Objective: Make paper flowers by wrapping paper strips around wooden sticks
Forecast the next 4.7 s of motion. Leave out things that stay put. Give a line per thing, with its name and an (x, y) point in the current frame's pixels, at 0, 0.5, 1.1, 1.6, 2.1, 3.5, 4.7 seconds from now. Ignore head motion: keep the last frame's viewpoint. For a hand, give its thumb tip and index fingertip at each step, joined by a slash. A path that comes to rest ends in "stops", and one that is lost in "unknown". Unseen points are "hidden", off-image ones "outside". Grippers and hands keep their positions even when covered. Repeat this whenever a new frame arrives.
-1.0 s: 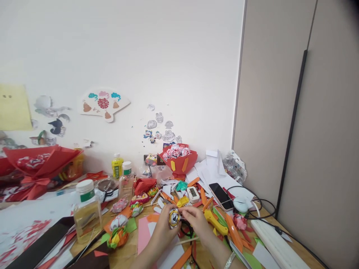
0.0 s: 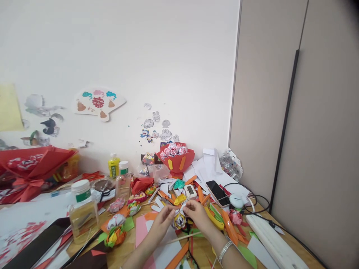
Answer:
yellow and white paper flower: (179, 220) (179, 236) (179, 243) (181, 245) (179, 227) (172, 212) (178, 220)
left hand: (179, 214)/(179, 211) (181, 221)/(180, 221) (179, 227)/(174, 227) (177, 231)/(178, 233) (178, 221)/(181, 217) (179, 216)/(175, 205) (177, 210)/(173, 214)
right hand: (182, 207)/(184, 209) (179, 221)/(181, 219) (179, 227)/(179, 226) (179, 230)/(180, 228) (182, 214)/(184, 215) (180, 210)/(177, 208) (182, 207)/(183, 209)

